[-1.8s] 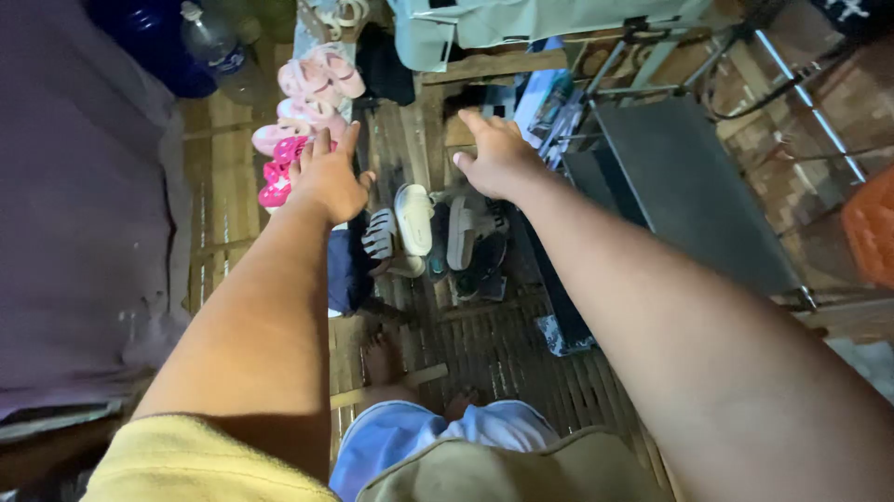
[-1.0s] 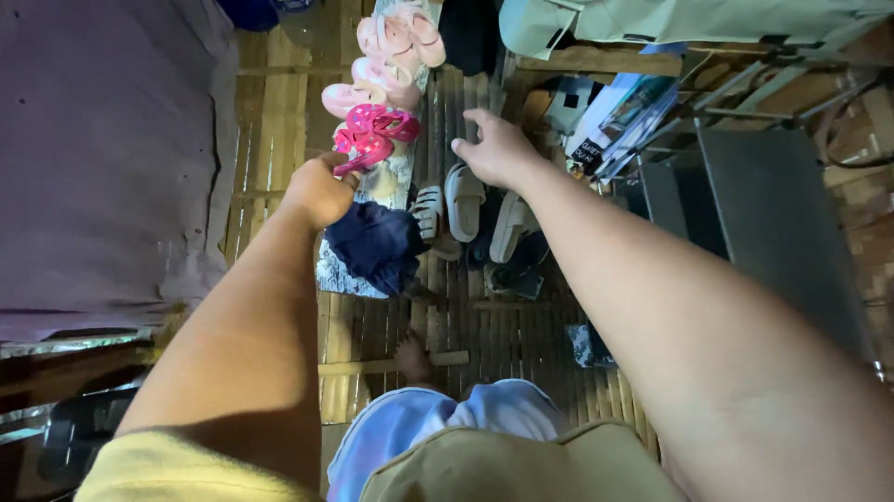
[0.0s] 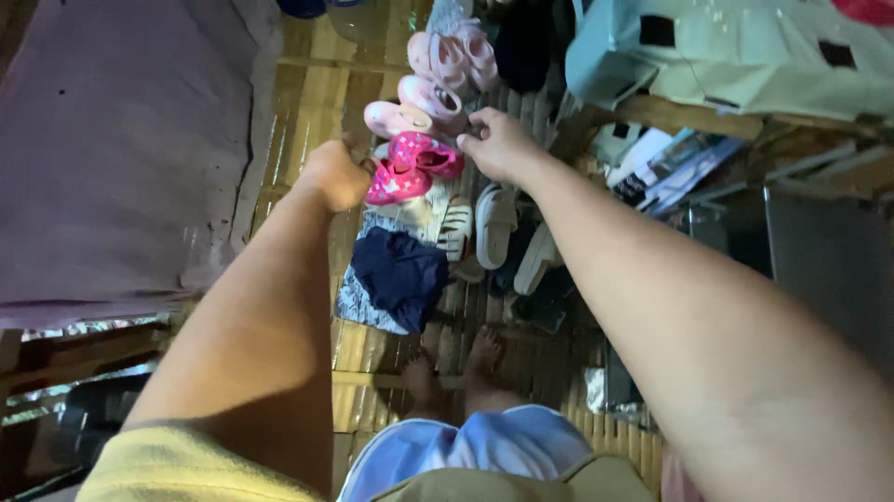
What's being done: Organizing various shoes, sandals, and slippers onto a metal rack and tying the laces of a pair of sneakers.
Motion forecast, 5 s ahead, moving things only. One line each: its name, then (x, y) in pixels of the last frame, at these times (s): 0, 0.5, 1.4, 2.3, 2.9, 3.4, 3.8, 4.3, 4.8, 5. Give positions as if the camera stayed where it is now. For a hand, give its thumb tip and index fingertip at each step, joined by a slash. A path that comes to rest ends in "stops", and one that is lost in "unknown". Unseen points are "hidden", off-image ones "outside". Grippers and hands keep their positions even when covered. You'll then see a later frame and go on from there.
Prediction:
hot pink toddler shoe: (397, 184) (397, 184) (359, 136) (355, 135) (381, 158) (394, 147) (423, 140) (480, 181) (606, 252) (650, 287)
hot pink toddler shoe: (426, 155) (426, 155) (384, 106) (388, 105) (427, 129) (438, 148) (476, 150) (537, 192) (673, 296) (705, 336)
left hand: (371, 165)/(358, 143) (364, 184)/(351, 164) (369, 197)/(358, 156) (383, 180)/(360, 168) (381, 194)/(368, 193) (400, 192)/(387, 160) (423, 176)/(424, 150) (465, 203)/(472, 178) (569, 243)/(587, 223) (610, 273)/(620, 245)
right hand: (459, 142)/(472, 120) (434, 151)/(436, 134) (415, 172)/(409, 151) (416, 156)/(416, 144) (417, 169)/(434, 150) (431, 178)/(452, 163) (474, 169)/(495, 159) (520, 206)/(543, 197) (620, 290)/(651, 279) (641, 322)/(668, 313)

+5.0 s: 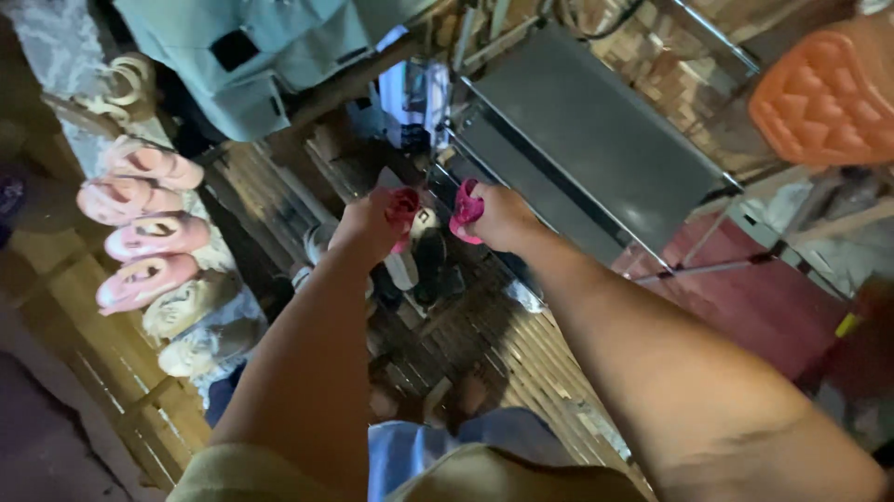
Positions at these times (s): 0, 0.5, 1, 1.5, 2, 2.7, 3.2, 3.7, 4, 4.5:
hot pink toddler shoe: (402, 213) (460, 202) (500, 189) (514, 138) (503, 91) (517, 43) (533, 28) (533, 24) (528, 26) (531, 32)
hot pink toddler shoe: (467, 211) (511, 204) (549, 196) (553, 160) (538, 119) (550, 75) (562, 62) (561, 43) (557, 50) (555, 48)
left hand: (405, 221)/(393, 194) (459, 217)/(452, 189) (495, 194)/(491, 176) (504, 145)/(502, 135) (489, 98)/(490, 96) (496, 45)/(499, 46) (507, 47)/(509, 43) (506, 44)/(512, 38) (507, 45)/(511, 41) (513, 40)/(509, 39)
right hand: (460, 233)/(471, 208) (506, 228)/(512, 200) (540, 218)/(549, 201) (554, 179)/(556, 165) (533, 138)/(538, 125) (547, 93)/(549, 81) (549, 82)/(547, 79) (545, 70)/(542, 69) (538, 73)/(538, 70) (537, 71)/(537, 70)

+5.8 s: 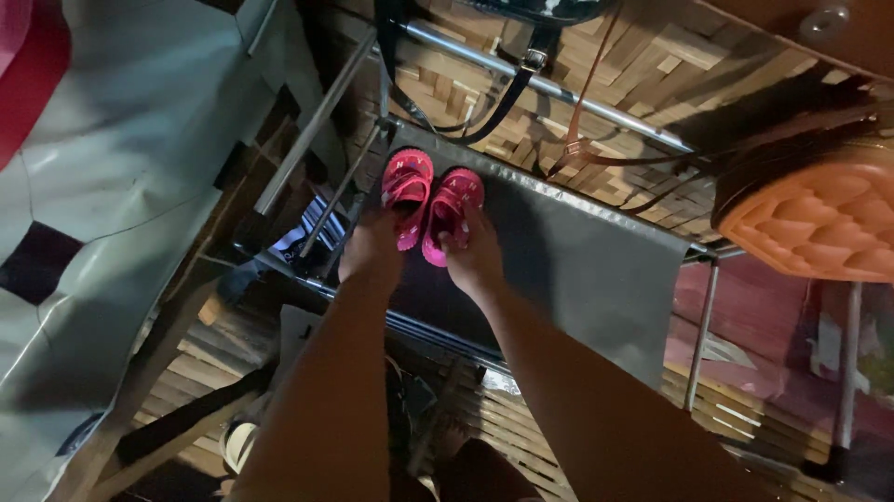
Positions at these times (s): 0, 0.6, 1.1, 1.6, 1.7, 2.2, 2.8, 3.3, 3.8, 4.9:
hot pink toddler shoe: (405, 195) (431, 243) (431, 243) (431, 243) (431, 243) (431, 243) (431, 243) (431, 243) (431, 243) hidden
hot pink toddler shoe: (451, 212) (456, 222) (484, 281) (484, 281) (484, 281) (484, 281) (484, 281) (484, 281) (484, 281) hidden
left hand: (391, 234)/(391, 224) (362, 277)/(366, 242) (328, 398)/(312, 359) outside outside outside outside outside outside outside
right hand: (443, 235)/(465, 201) (438, 259)/(446, 217) (398, 354)/(397, 303) outside/(273, 495) outside outside outside outside outside outside

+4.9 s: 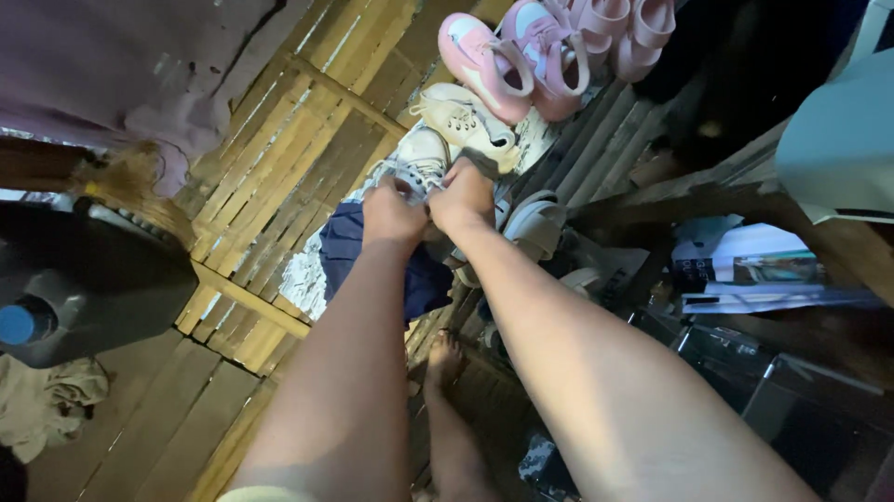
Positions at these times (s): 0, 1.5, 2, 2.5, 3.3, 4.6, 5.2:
cream lace-up sneaker: (420, 158) (383, 171) (381, 129) (403, 144) (407, 142) (430, 301) (514, 351)
cream lace-up sneaker: (468, 125) (468, 125) (468, 125) (468, 125) (455, 123) (475, 259) (556, 321)
left hand: (426, 199)/(403, 189) (387, 182)/(382, 183) (393, 158)/(392, 152) (406, 160)/(388, 135) (435, 189)/(431, 171) (431, 310)/(436, 289) (539, 367)/(558, 338)
right hand: (433, 189)/(449, 182) (413, 188)/(410, 186) (423, 210)/(410, 193) (432, 183)/(415, 169) (495, 164)/(480, 144) (480, 284)/(483, 260) (594, 363)/(605, 340)

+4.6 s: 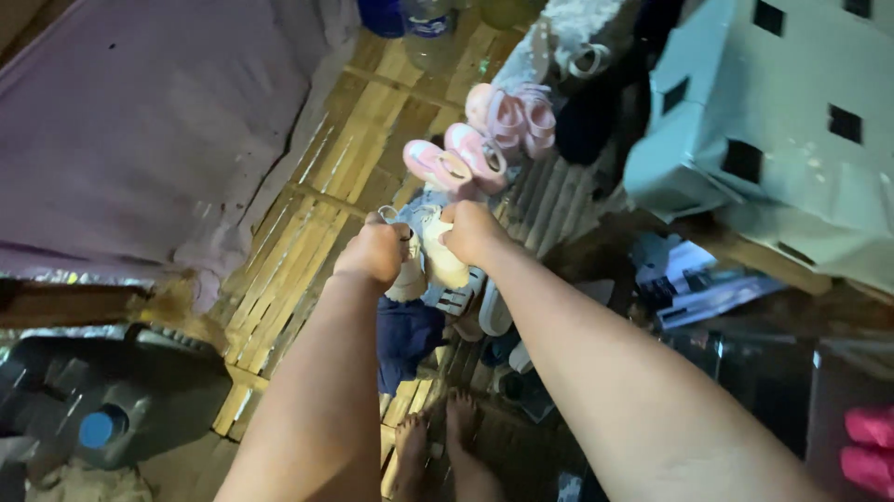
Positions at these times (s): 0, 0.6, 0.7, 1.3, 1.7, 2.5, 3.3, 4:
cream lace-up sneaker: (405, 268) (483, 306) (501, 307) (605, 324) (676, 346) (749, 358) (722, 344) (753, 388)
cream lace-up sneaker: (441, 248) (530, 303) (551, 309) (674, 372) (760, 420) (820, 452) (764, 419) (766, 448)
left hand: (404, 257)/(407, 243) (490, 289)/(502, 267) (508, 289)/(520, 270) (614, 310)/(621, 294) (690, 338)/(691, 314) (756, 340)/(764, 336) (735, 335)/(743, 330) (752, 386)/(772, 376)
right hand: (440, 240)/(441, 225) (532, 284)/(538, 268) (548, 287)/(558, 276) (678, 350)/(692, 339) (765, 395)/(770, 393) (828, 435)/(835, 432) (771, 426)/(773, 423) (762, 458)/(763, 450)

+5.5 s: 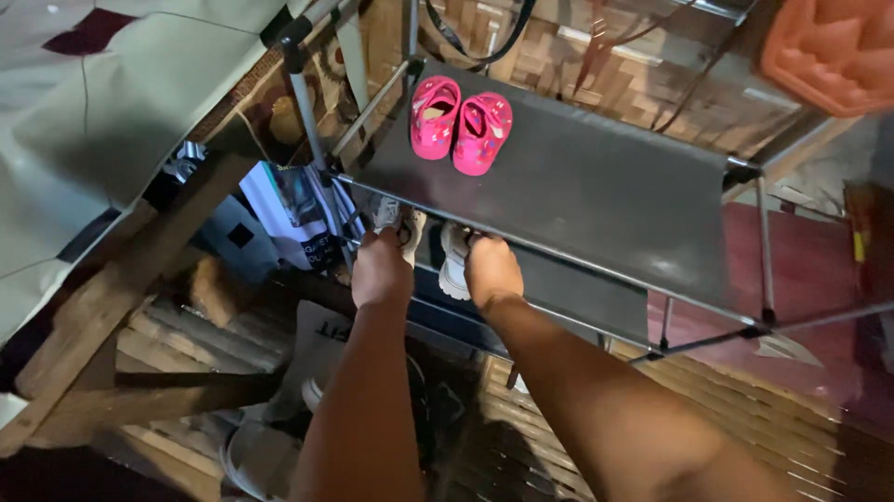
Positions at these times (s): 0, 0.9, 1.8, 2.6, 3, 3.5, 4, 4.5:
cream lace-up sneaker: (402, 229) (429, 232) (434, 222) (428, 203) (428, 203) hidden hidden hidden
cream lace-up sneaker: (455, 261) (453, 242) (464, 225) (483, 220) (483, 220) (483, 220) hidden hidden
left hand: (393, 255)/(392, 235) (417, 229)/(420, 214) (414, 239)/(426, 201) (346, 280)/(355, 228) (192, 394)/(204, 319) outside unknown
right hand: (478, 254)/(472, 248) (467, 232)/(468, 224) (475, 235)/(473, 223) (405, 268)/(403, 217) (297, 340)/(276, 252) outside outside unknown

